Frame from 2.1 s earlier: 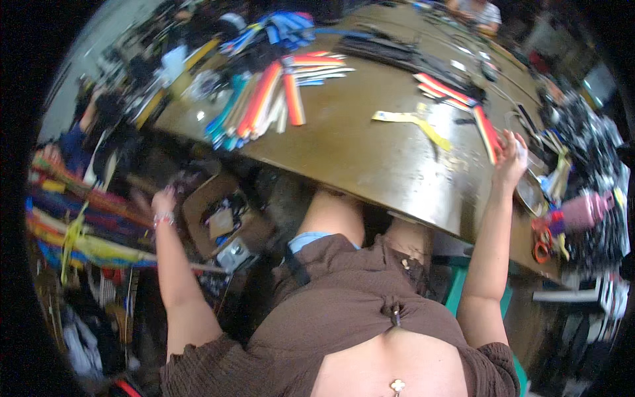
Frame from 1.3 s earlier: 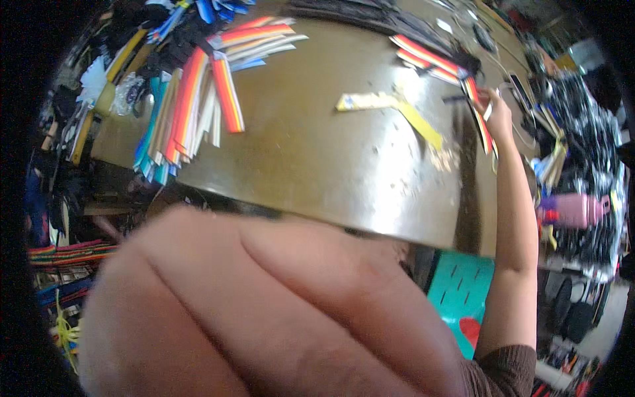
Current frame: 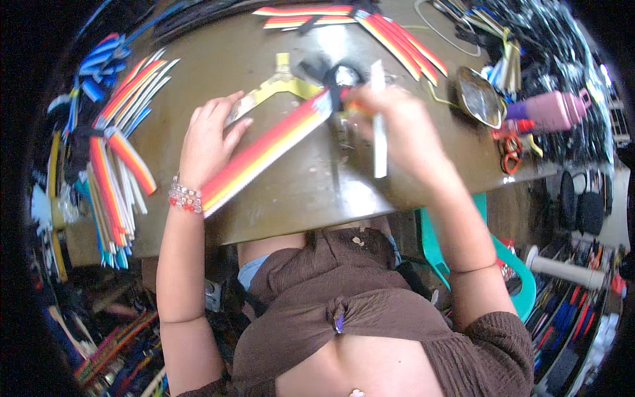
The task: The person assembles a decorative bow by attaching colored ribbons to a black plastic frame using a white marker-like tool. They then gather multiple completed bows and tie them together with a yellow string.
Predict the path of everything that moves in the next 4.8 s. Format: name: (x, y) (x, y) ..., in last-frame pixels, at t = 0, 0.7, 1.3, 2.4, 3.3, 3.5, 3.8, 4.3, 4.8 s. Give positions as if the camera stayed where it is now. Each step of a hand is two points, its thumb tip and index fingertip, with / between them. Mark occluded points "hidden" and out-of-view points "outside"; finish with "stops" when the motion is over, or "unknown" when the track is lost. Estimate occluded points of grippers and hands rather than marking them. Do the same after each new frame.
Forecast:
yellow Y-shaped template: (281, 83) (245, 106) (353, 153) (324, 114) (312, 147) (309, 145) (309, 143) (325, 148) (337, 154)
white marker pen: (379, 121) (444, 156) (396, 168) (455, 134) (346, 158) (346, 163) (348, 156) (361, 112) (353, 119)
red-yellow striped Y strap with black ribbon: (329, 99) (352, 140) (340, 139) (322, 146) stops
left hand: (238, 124)/(233, 101) (171, 163)/(178, 145) (338, 111)/(334, 95) (321, 106)/(342, 66) (316, 161)/(309, 140) (314, 160)/(306, 143) (310, 117)/(291, 104) (314, 125)/(312, 108) (327, 160)/(327, 151)
right hand: (356, 119)/(356, 98) (403, 123)/(395, 100) (379, 152)/(380, 138) (411, 119)/(375, 128) (336, 157)/(337, 143) (334, 157)/(329, 137) (329, 153)/(325, 134) (330, 112)/(344, 112) (323, 117)/(324, 111)

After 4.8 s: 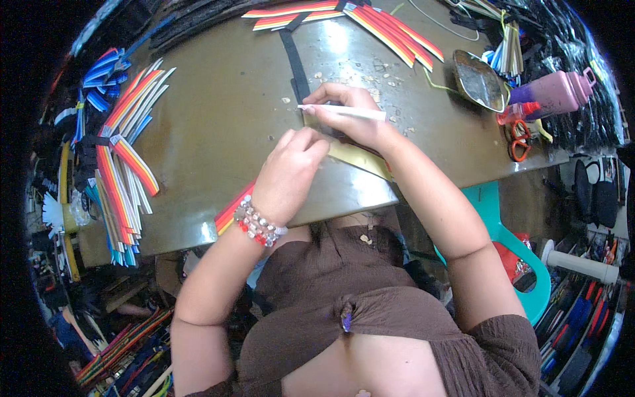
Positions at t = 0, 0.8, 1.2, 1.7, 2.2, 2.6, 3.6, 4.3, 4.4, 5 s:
yellow Y-shaped template: (334, 148) (312, 120) (312, 138) (327, 136) (330, 137) (90, 151) (304, 141) (308, 145) (313, 142) (314, 141)
white marker pen: (344, 111) (397, 144) (361, 158) (280, 194) (371, 8) (373, 10) (334, 146) (346, 149) (357, 105) (354, 105)
red-yellow striped Y strap with black ribbon: (317, 137) (317, 137) (317, 137) (317, 137) (327, 141) (97, 152) (102, 145) stops
red-yellow striped Y strap with black ribbon: hidden (341, 4) (341, 4) (341, 4) outside (353, 7) (303, 144) (301, 139) stops
left hand: (320, 154)/(320, 145) (339, 162)/(326, 149) (279, 204)/(279, 188) (317, 228)/(313, 198) (304, 165)/(289, 154) (102, 175)/(101, 179) (300, 156)/(289, 136) (301, 116)/(286, 109) (302, 118)/(290, 111) (304, 118)/(296, 106)
right hand: (313, 111)/(316, 105) (355, 135)/(352, 133) (330, 129)/(330, 125) (248, 180)/(265, 182) (350, 4)/outside (358, 13)/(362, 3) (316, 143)/(324, 130) (320, 135)/(313, 119) (326, 101)/(326, 104) (321, 108)/(323, 104)

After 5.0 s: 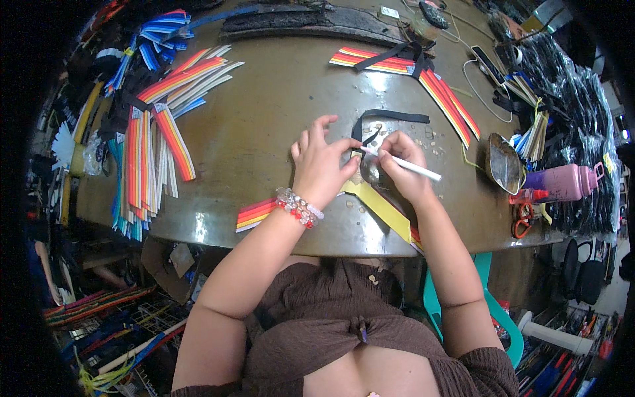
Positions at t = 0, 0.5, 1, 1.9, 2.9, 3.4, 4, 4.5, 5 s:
yellow Y-shaped template: (357, 184) (348, 176) (341, 178) (354, 179) (364, 180) (114, 94) (397, 190) (361, 185) (355, 186)
white marker pen: (402, 163) (432, 204) (438, 237) (413, 188) (448, 76) (435, 87) (437, 212) (387, 194) (381, 201)
red-yellow striped Y strap with black ribbon: (355, 182) (355, 182) (355, 182) (355, 182) (364, 187) (165, 93) stops
red-yellow striped Y strap with black ribbon: (419, 68) (419, 68) (419, 68) (419, 68) (423, 65) (413, 70) (367, 200) (362, 189) (365, 187)
left hand: (354, 160)/(351, 147) (375, 216)/(358, 196) (384, 217)/(363, 193) (335, 235)/(328, 204) (330, 185)/(322, 172) (108, 139)/(112, 131) (355, 211)/(356, 182) (355, 198)/(352, 177) (359, 164)/(350, 156)
right hand: (374, 157)/(375, 153) (407, 196)/(404, 189) (409, 236)/(409, 234) (375, 166)/(382, 172) (433, 72)/(439, 53) (420, 92)/(423, 79) (395, 201)/(396, 192) (371, 199)/(377, 182) (372, 198)/(365, 175)

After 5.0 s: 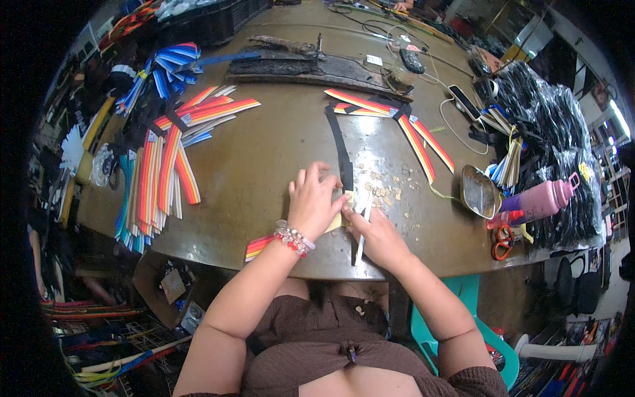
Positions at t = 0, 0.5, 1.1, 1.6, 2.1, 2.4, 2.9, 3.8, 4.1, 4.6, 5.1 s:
yellow Y-shaped template: (340, 218) (352, 222) (350, 221) (341, 216) (350, 202) (343, 218) (357, 208) (357, 211) (356, 221) (211, 103) (163, 193)
white marker pen: (363, 232) (385, 204) (373, 203) (414, 270) (370, 233) (370, 240) (330, 232) (440, 240) (438, 241) (446, 242) (413, 129)
red-yellow striped Y strap with black ribbon: (345, 220) (345, 220) (345, 220) (345, 220) (345, 220) (345, 220) (345, 220) (349, 222) (351, 227) (209, 106) (157, 139)
left hand: (344, 199)/(336, 192) (346, 203)/(345, 192) (348, 231)/(344, 227) (377, 251)/(360, 231) (344, 233)/(345, 226) (303, 251)/(307, 241) (331, 278)/(327, 248) (335, 231)/(327, 208) (336, 231)/(328, 214) (198, 130)/(197, 124) (168, 208)/(180, 200)
right hand: (356, 230)/(349, 209) (365, 200)/(367, 198) (359, 197)/(353, 188) (398, 260)/(404, 259) (361, 220)/(361, 210) (352, 225)/(356, 215) (304, 225)/(320, 233) (432, 222)/(431, 230) (430, 223)/(429, 230) (438, 221)/(436, 227) (406, 127)/(412, 118)

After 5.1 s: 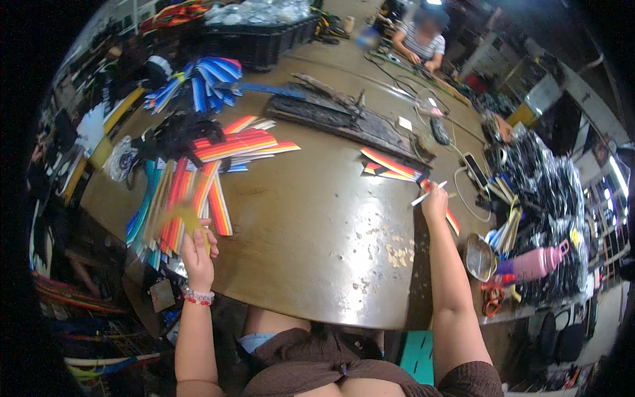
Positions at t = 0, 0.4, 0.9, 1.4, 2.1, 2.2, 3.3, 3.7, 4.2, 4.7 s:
yellow Y-shaped template: (189, 213) (240, 225) (371, 267) (359, 267) (363, 271) (362, 272) (358, 261) (361, 259) (364, 259) (379, 281)
white marker pen: (429, 194) (394, 287) (399, 291) (373, 284) (399, 258) (398, 259) (421, 313) (438, 298) (429, 285) (444, 302)
red-yellow striped Y strap with black ribbon: (423, 181) (371, 263) (366, 272) (359, 270) (367, 272) stops
left hand: (192, 230)/(205, 225) (209, 239)/(212, 215) (343, 291)/(342, 268) (352, 277)/(353, 260) (359, 253)/(359, 240) (359, 253)/(361, 241) (369, 291)/(362, 277) (369, 290)/(363, 276) (368, 281)/(363, 276) (369, 288)/(368, 280)
right hand: (423, 191)/(429, 184) (392, 277)/(395, 264) (378, 279)/(383, 263) (365, 280)/(370, 265) (382, 244)/(385, 247) (380, 246)/(384, 249) (412, 295)/(407, 304) (425, 282)/(415, 299) (428, 271)/(416, 288) (441, 292)/(422, 296)

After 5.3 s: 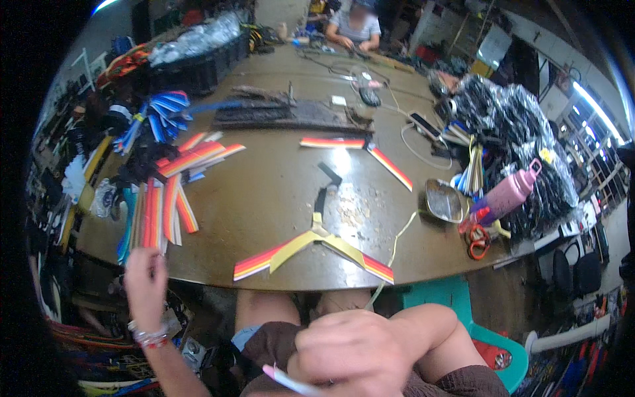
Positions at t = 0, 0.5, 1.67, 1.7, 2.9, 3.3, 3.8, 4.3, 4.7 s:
white marker pen: (293, 382) (329, 193) (287, 172) (287, 172) (312, 187) (319, 185) stops
left hand: (161, 265)/(159, 261) (256, 210)/(260, 205) (287, 189)/(292, 183) (287, 189)/(292, 183) (298, 199)/(303, 189) (300, 203)/(302, 205) (300, 206)/(296, 203) (300, 204)/(295, 202) (297, 197)/(299, 196)
right hand: outside/(289, 391) (315, 205)/(311, 194) (297, 198)/(302, 195) (296, 199)/(301, 196) (309, 184)/(308, 183) (315, 180)/(315, 184) (313, 182)/(315, 186) (314, 185)/(312, 175) (313, 186)/(343, 165)

